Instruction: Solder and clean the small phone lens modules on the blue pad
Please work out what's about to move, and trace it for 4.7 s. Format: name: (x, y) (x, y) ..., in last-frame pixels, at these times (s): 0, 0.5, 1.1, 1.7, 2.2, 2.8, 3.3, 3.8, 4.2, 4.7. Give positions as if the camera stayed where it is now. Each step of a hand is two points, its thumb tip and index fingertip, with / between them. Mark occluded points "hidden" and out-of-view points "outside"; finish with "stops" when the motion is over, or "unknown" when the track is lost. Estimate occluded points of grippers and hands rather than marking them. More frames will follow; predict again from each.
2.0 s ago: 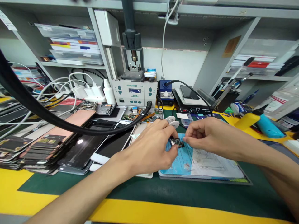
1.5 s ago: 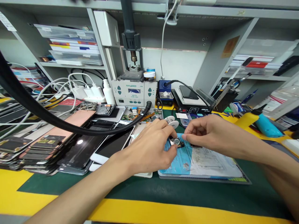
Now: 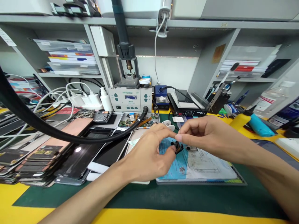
black camera module with gold connector: (178, 147) (177, 146) (177, 146) (177, 146) (177, 144) (176, 141) (173, 143) (172, 144) stops
left hand: (172, 148)/(180, 146) (176, 152)/(177, 148) (181, 153)/(178, 148) (181, 151)/(180, 146) (181, 150)/(179, 144) (181, 147)/(180, 140) (178, 148)/(178, 142) (176, 149)/(178, 144) stops
right hand: (176, 140)/(181, 146) (177, 140)/(180, 145) (177, 139)/(179, 142) (178, 135)/(182, 141) (179, 132)/(183, 139) (180, 128)/(185, 136) (177, 132)/(182, 138) (175, 136)/(181, 139) (176, 138)/(179, 142) (176, 144)/(180, 146)

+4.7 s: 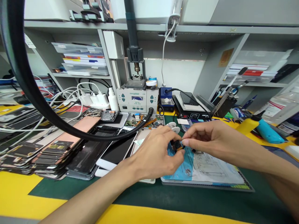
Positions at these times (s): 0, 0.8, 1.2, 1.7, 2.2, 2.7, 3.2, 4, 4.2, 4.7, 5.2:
black camera module with gold connector: (177, 146) (177, 146) (178, 147) (178, 147) (178, 147) (178, 147) (179, 147) (181, 148) (181, 147) (182, 144) (188, 144)
left hand: (182, 151)/(183, 146) (179, 149)/(179, 144) (178, 148)/(178, 144) (179, 148)/(180, 144) (178, 148)/(180, 145) (178, 149)/(179, 146) (178, 149)/(180, 145) (184, 153)/(178, 148) (184, 153)/(180, 148) (185, 145)/(188, 143) (188, 138)/(188, 142)
right hand: (183, 146)/(186, 148) (185, 146)/(190, 153) (186, 146)/(191, 153) (187, 145)/(191, 152) (187, 146)/(191, 152) (189, 148)/(192, 154) (187, 146)/(191, 153) (184, 141)/(189, 147) (184, 140)/(188, 147) (185, 138)/(187, 145) (188, 137)/(191, 142)

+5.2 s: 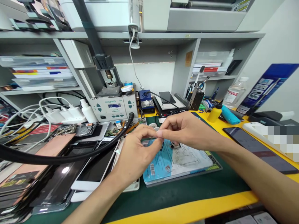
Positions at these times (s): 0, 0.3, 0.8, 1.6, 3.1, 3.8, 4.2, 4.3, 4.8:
perforated metal tweezers: hidden hidden hidden (216, 124) (197, 126) (198, 98) (203, 102) (202, 101) (175, 98)
left hand: (161, 138)/(162, 141) (162, 137)/(162, 142) (163, 135)/(162, 140) (169, 128)/(164, 136) (164, 132)/(163, 138) (164, 134)/(164, 139) stops
right hand: (159, 137)/(163, 141) (160, 134)/(163, 137) (159, 121)/(164, 130) (202, 83)/(200, 93) (195, 125)/(192, 125) (199, 92)/(194, 92) (201, 95)/(191, 90) (201, 96)/(190, 89) (173, 104)/(176, 113)

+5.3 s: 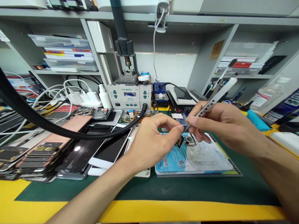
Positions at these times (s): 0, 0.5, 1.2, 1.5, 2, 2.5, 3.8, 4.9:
perforated metal tweezers: (211, 103) (212, 103) (214, 105) (214, 105) (213, 105) (213, 106) (199, 109) (185, 124)
left hand: (183, 128)/(183, 134) (183, 127)/(183, 134) (183, 127)/(183, 134) (183, 127)/(184, 133) (183, 128)/(184, 134) (183, 128)/(184, 134) (182, 130)/(183, 134) (178, 132)/(181, 137)
right hand: (187, 119)/(193, 128) (185, 124)/(193, 132) (188, 123)/(197, 135) (189, 122)/(197, 134) (188, 123)/(194, 132) (188, 125)/(195, 134) (189, 127)/(193, 134) (183, 136)/(194, 139)

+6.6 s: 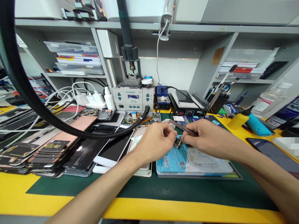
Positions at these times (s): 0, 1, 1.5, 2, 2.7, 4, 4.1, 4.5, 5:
perforated metal tweezers: (183, 128) (182, 129) (183, 132) (194, 118) (193, 131) (190, 134) (190, 134) (191, 134) (189, 133)
left hand: (176, 133)/(175, 140) (174, 131)/(174, 138) (169, 129)/(170, 135) (170, 130)/(168, 137) (172, 131)/(170, 138) stops
right hand: (183, 138)/(195, 140) (182, 139)/(194, 142) (184, 141)/(198, 143) (191, 133)/(205, 134) (198, 150)/(193, 142) (200, 151)/(194, 145) (200, 152)/(194, 145) (198, 152)/(194, 143) (195, 151)/(192, 143)

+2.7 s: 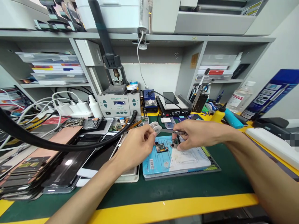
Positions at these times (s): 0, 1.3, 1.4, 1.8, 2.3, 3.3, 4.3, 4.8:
small square lens module: hidden hidden hidden hidden hidden hidden (188, 137) (175, 130)
perforated metal tweezers: (175, 132) (173, 134) (173, 134) (174, 135) (172, 133) (173, 133) (186, 126) (179, 115)
right hand: (180, 149)/(176, 142) (181, 150)/(177, 144) (181, 151)/(177, 145) (180, 151)/(177, 143) (178, 150)/(175, 143) (178, 150)/(175, 143) (191, 143)/(188, 136) (178, 131)/(183, 132)

